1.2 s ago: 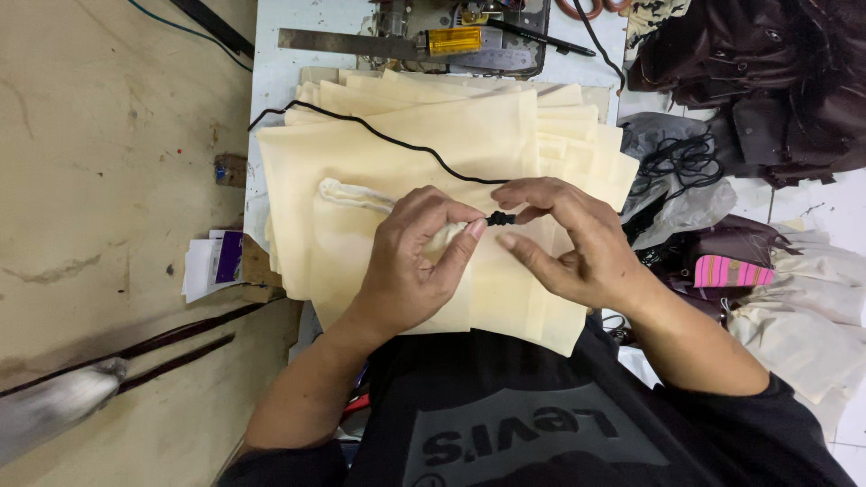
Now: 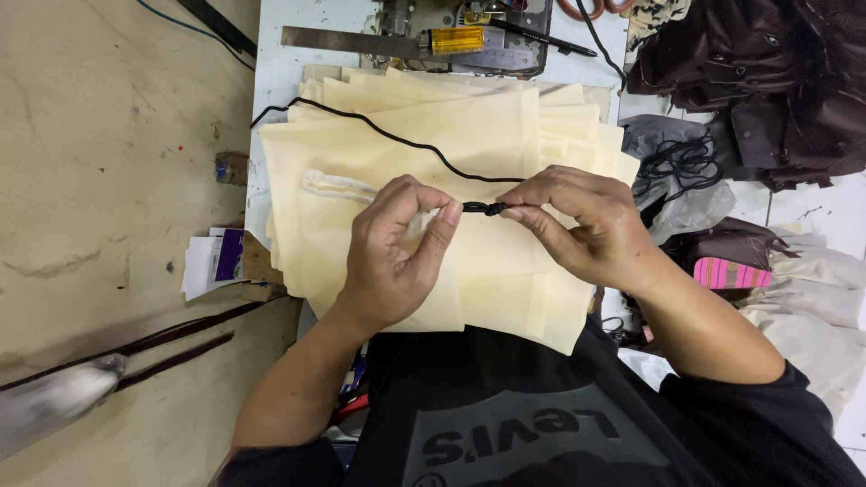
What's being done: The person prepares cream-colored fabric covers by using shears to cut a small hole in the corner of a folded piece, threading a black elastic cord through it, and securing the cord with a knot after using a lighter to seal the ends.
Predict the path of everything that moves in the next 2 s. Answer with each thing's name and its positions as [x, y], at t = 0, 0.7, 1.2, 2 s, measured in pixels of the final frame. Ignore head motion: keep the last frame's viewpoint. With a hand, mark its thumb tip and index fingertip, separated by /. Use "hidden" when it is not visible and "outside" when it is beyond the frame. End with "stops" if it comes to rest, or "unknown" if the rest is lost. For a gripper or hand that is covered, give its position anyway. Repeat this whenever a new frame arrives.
cream fabric drawstring cover: [399, 264] [408, 283] [412, 287] [423, 351]
black elastic cord: [487, 208] [498, 193] [440, 178] [470, 247]
left hand: [454, 205]/[455, 212] [425, 223]/[424, 202] [412, 212]/[402, 219] [314, 327]/[324, 302]
right hand: [507, 210]/[502, 205] [529, 189]/[526, 195] [475, 273]/[454, 209] [558, 350]/[541, 327]

